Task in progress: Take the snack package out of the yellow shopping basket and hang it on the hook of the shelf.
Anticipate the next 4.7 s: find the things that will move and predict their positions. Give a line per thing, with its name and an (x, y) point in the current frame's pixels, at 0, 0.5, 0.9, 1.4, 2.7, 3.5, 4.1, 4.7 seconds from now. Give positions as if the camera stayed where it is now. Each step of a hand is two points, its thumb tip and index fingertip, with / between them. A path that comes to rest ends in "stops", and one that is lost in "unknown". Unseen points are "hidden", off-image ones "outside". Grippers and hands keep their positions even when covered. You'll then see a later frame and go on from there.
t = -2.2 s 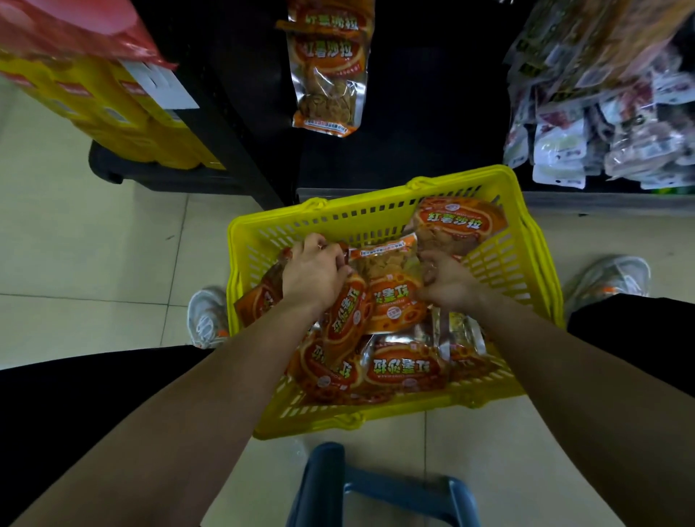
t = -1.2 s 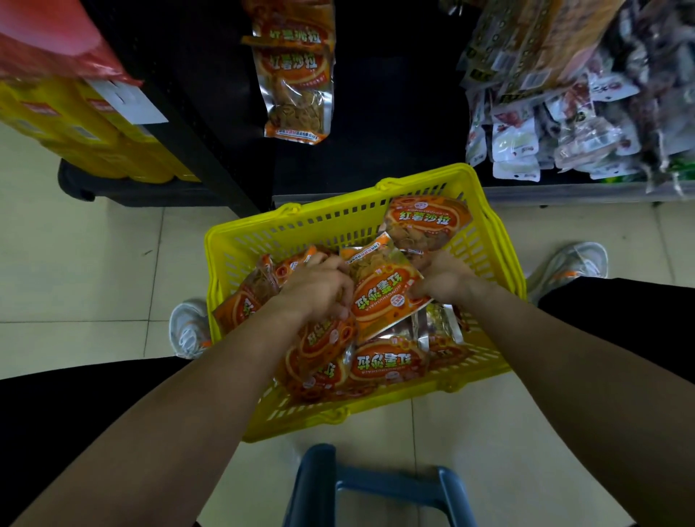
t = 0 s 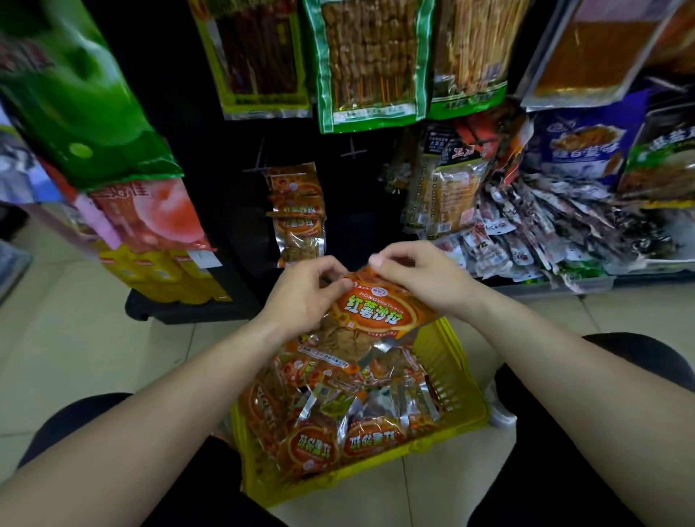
orange snack packet: (362, 324) (350, 294) (343, 296) (340, 293) (325, 301) (299, 243) (295, 237) (292, 240)
orange snack packet: (345, 330) (358, 290) hidden hidden hidden hidden hidden hidden
left hand: (352, 280)/(351, 283) (326, 262)/(324, 264) (325, 258)/(324, 257) (323, 255)/(320, 256) (323, 267)/(321, 267) (293, 281)/(293, 273) (309, 275)/(302, 250) (307, 278)/(298, 256)
right hand: (367, 264)/(369, 276) (375, 262)/(379, 260) (362, 267)/(362, 262) (372, 266)/(373, 259) (340, 284)/(346, 282) (306, 229)/(300, 220) (302, 220)/(290, 208) (310, 230)/(311, 198)

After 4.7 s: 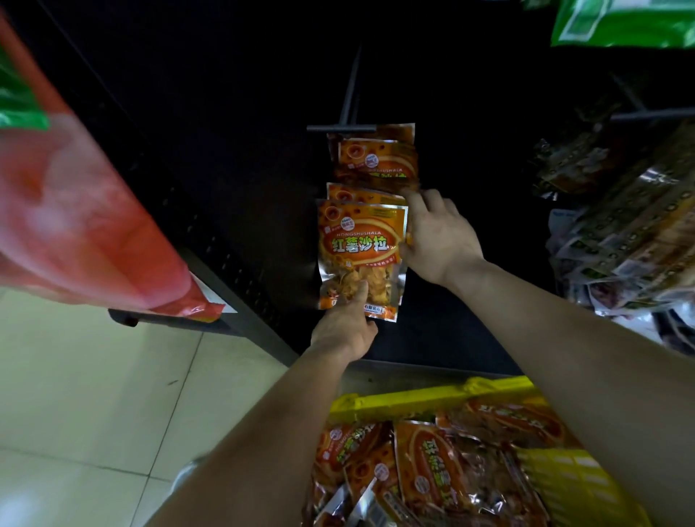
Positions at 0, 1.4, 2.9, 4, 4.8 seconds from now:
orange snack packet: (505, 422) (483, 414) (493, 416) (542, 509) (497, 456)
orange snack packet: (445, 469) (451, 468) (390, 486) outside (498, 481)
left hand: (372, 318)/(361, 276) (419, 482)/(398, 440) (377, 481)/(379, 434) outside outside/(556, 486)
right hand: (395, 244)/(406, 189) (531, 447)/(528, 418) (572, 501)/(577, 436) outside (589, 471)/(630, 475)

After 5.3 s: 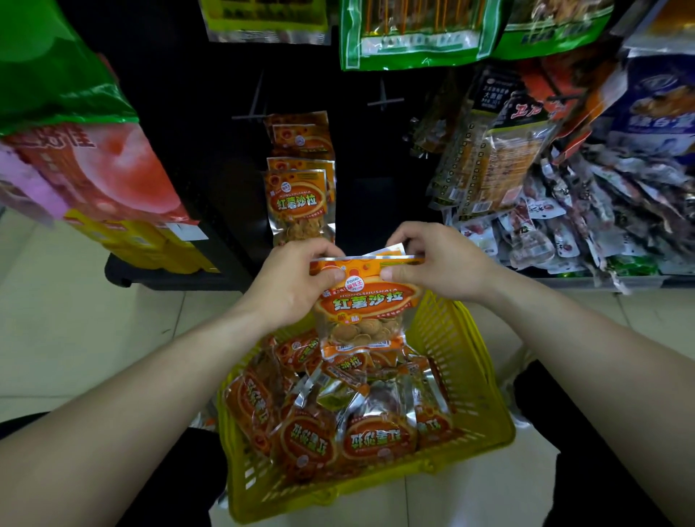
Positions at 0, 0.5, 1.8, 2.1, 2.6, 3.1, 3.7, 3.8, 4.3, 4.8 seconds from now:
orange snack packet: (364, 308) (378, 301) (343, 330) (316, 310) (284, 224) (286, 227) (281, 233) (288, 235) stops
left hand: (347, 270)/(347, 261) (344, 273)/(354, 259) (338, 285)/(346, 272) (279, 288)/(276, 269) (275, 287)/(272, 271) (308, 267)/(298, 241) (297, 279)/(291, 251) (294, 286)/(288, 261) (332, 386)/(321, 346) (354, 411)/(341, 356)
right hand: (381, 270)/(391, 257) (388, 249)/(410, 256) (346, 292)/(346, 285) (329, 262)/(327, 254) (301, 196)/(300, 182) (288, 210)/(287, 189) (329, 229)/(340, 190) (343, 240)/(353, 203) (393, 364)/(400, 336) (399, 409)/(396, 365)

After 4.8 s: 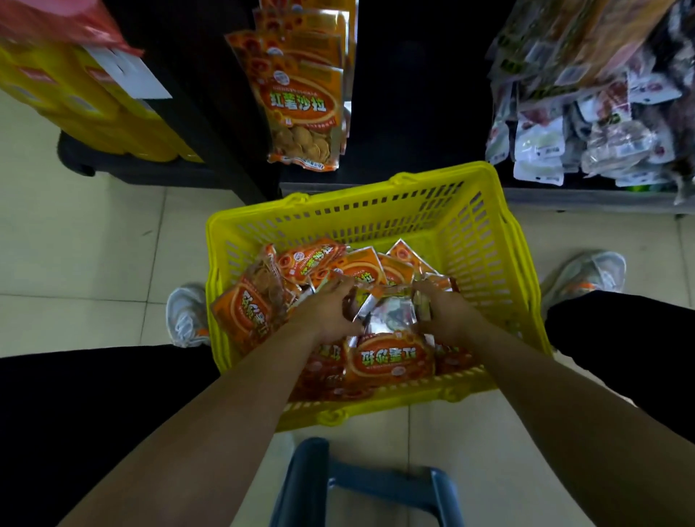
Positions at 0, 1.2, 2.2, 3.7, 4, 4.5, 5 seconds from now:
orange snack packet: (393, 299) (389, 297) (450, 204) (381, 168) (384, 177) (364, 199) (319, 97)
orange snack packet: (364, 299) (348, 277) (312, 137) (370, 175) hidden hidden hidden
left hand: (364, 330)/(351, 271) (344, 278)/(342, 286) (294, 90)/(290, 141) (372, 124)/(381, 103) (376, 121)/(384, 103) (361, 147)/(374, 133) (206, 160)/(205, 138)
right hand: (414, 331)/(414, 285) (415, 277)/(421, 279) (474, 91)/(476, 103) (411, 97)/(408, 80) (410, 93)/(407, 92) (376, 142)/(369, 140) (341, 30)/(339, 12)

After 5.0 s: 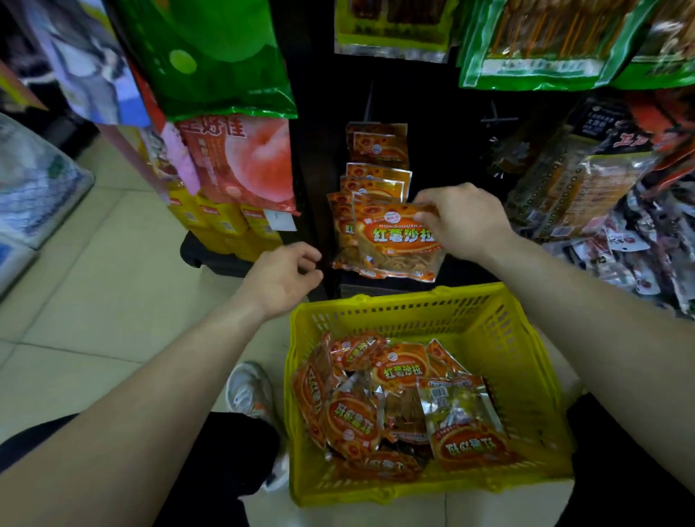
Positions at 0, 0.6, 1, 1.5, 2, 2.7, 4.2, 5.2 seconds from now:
orange snack packet: (397, 241) (363, 249) (363, 246) (363, 248) (362, 250) (361, 257) stops
orange snack packet: (404, 389) (404, 389) (404, 389) (404, 389) (404, 389) (404, 389) (404, 386) (382, 371)
left hand: (321, 272)/(320, 258) (361, 280)/(359, 257) (357, 271)/(363, 271) (367, 277)/(368, 265) (362, 268)/(363, 253) (364, 275)/(359, 254) (394, 375)/(386, 348) (365, 360)/(361, 355)
right hand: (416, 212)/(413, 201) (370, 219)/(369, 211) (370, 214)/(370, 209) (372, 224)/(372, 213) (376, 233)/(381, 203) (374, 245)/(383, 192) (448, 405)/(457, 372) (411, 427)/(419, 398)

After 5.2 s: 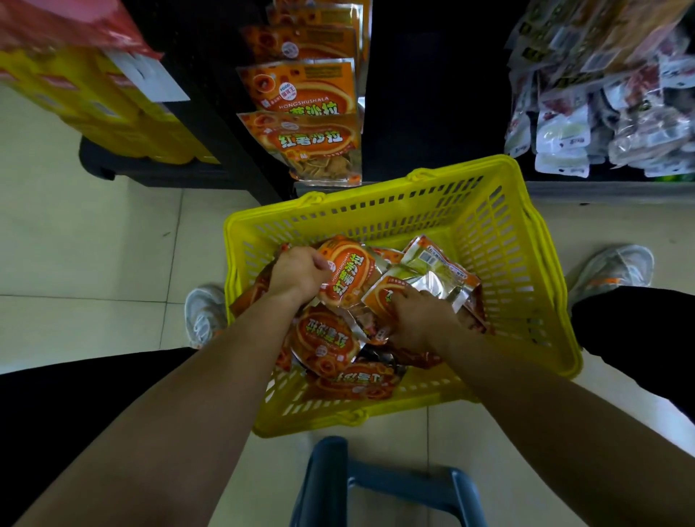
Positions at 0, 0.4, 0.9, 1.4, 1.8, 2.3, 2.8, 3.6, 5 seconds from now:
orange snack packet: (353, 283) (354, 273) (350, 278) (405, 214) (390, 162) (400, 173) hidden hidden outside
orange snack packet: (393, 304) (405, 290) (449, 280) (448, 207) (424, 172) (426, 170) (423, 171) (404, 201) (423, 5)
left hand: (332, 272)/(327, 268) (350, 254)/(337, 216) (387, 217)/(402, 228) (417, 169)/(430, 177) (382, 145)/(378, 124) (373, 115)/(371, 84) (365, 112)/(380, 83) (385, 136)/(402, 118) (431, 76)/(417, 28)
right hand: (388, 338)/(397, 306) (436, 288)/(411, 272) (462, 247)/(462, 229) (454, 153)/(493, 135) (457, 114)/(466, 88) (467, 100)/(492, 110) (465, 103)/(504, 113) (420, 167)/(430, 161) outside

